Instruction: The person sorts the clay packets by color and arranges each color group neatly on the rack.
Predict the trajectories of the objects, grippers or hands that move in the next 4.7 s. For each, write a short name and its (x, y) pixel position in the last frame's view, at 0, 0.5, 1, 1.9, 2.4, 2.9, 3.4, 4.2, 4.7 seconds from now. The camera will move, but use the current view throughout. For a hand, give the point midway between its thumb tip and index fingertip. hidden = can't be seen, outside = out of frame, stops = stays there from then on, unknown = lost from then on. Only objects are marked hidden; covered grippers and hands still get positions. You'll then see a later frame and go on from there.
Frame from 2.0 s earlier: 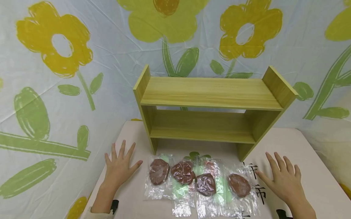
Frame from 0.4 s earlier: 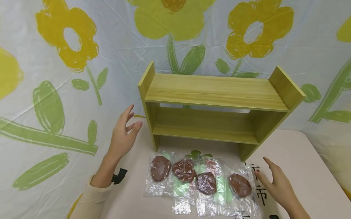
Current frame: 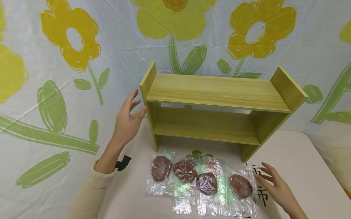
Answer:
brown clay packet: (242, 188) (242, 188) (242, 188) (242, 188) (240, 188) (237, 187) (229, 184) (203, 174) (186, 162)
left hand: (141, 98) (149, 86) (151, 84) (151, 86) stops
right hand: (262, 170) (260, 175) (258, 185) (256, 184) (250, 186) (250, 186) (244, 182) (217, 172) (201, 160)

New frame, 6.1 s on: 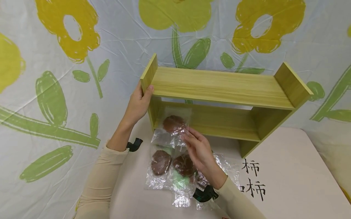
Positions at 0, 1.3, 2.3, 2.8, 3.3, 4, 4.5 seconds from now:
brown clay packet: (173, 127) (174, 128) (171, 120) stops
right hand: (188, 133) (180, 152) (180, 135) (186, 141) (209, 148) (232, 160) (232, 178)

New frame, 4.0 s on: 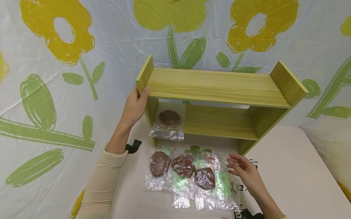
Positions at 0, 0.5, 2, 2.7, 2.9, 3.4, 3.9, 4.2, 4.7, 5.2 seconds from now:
squarish brown clay packet: (208, 180) (208, 180) (209, 180) (209, 179) (210, 177) (210, 168) (203, 144) (200, 134) (199, 130) (199, 130)
right hand: (231, 160) (231, 178) (216, 179) (216, 179) (217, 179) (217, 175) (210, 154) (208, 147) (208, 143) (203, 149)

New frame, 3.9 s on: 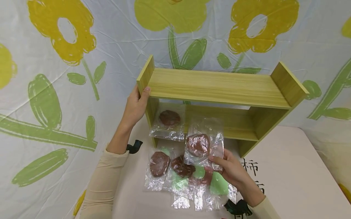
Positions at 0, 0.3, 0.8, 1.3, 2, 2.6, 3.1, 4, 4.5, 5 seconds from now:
squarish brown clay packet: (203, 144) (200, 134) (200, 130) (199, 130) (197, 123) stops
right hand: (210, 154) (208, 147) (208, 143) (203, 149) (201, 140) (200, 146) (203, 162) (201, 175) (195, 178) (195, 176)

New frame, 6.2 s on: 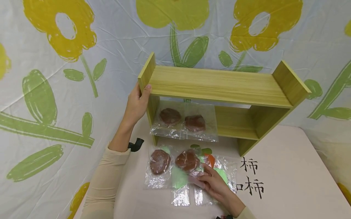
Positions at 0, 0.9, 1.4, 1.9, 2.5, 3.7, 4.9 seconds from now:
lumpy brown clay packet: (188, 164) (224, 171) (241, 168) (242, 154) (225, 133) (220, 123) (220, 119)
right hand: (200, 171) (240, 179) (256, 176) (255, 160) (238, 143) (232, 146) (212, 153)

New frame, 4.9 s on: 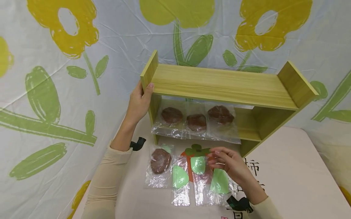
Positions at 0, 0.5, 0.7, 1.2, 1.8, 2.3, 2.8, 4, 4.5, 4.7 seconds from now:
oval brown clay packet: (160, 164) (160, 164) (160, 164) (160, 164) (158, 164) (162, 164) (166, 164) (207, 170) (233, 177) (239, 174)
right hand: (214, 153) (192, 161) (188, 163) (180, 164) (170, 165) (175, 161) (175, 169) (217, 172) (245, 179) (250, 175)

